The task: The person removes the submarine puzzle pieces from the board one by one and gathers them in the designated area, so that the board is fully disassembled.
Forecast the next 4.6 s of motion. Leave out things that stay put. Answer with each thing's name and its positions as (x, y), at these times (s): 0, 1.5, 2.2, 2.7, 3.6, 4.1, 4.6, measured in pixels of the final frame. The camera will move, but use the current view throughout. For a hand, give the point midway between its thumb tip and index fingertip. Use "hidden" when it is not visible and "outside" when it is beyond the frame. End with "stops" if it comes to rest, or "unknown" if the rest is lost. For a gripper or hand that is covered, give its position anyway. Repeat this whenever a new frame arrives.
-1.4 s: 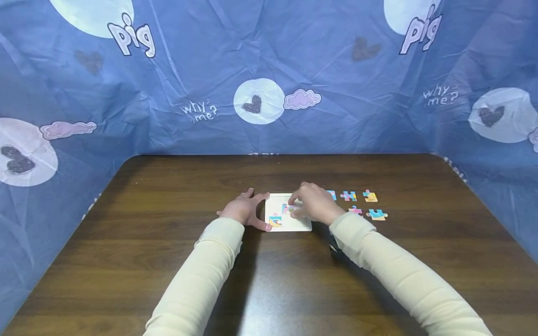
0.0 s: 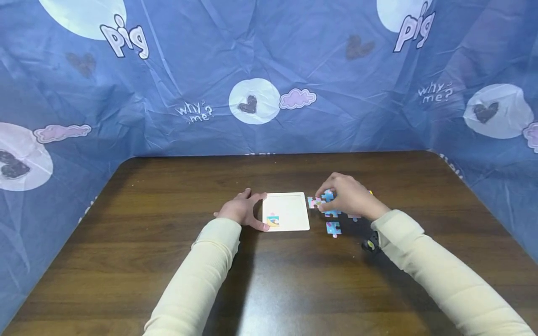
pink and blue puzzle piece: (314, 203) (358, 231) stops
right hand: (312, 202) (352, 229) (351, 228) (339, 212) (290, 210) (274, 217) (271, 220)

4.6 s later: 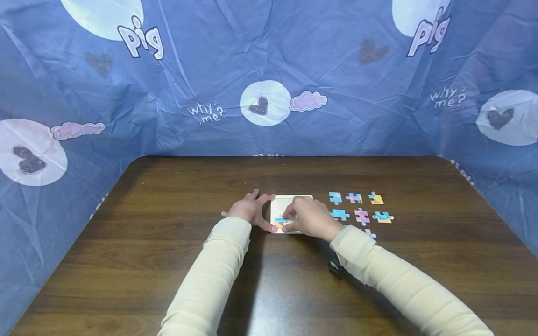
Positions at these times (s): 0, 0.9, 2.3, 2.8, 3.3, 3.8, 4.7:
yellow and blue corner puzzle piece: (282, 223) (283, 219) (295, 216) (308, 211) (335, 211) (360, 214) (387, 232)
right hand: (279, 221) (284, 217) (294, 215) (307, 209) (330, 211) (356, 214) (381, 230)

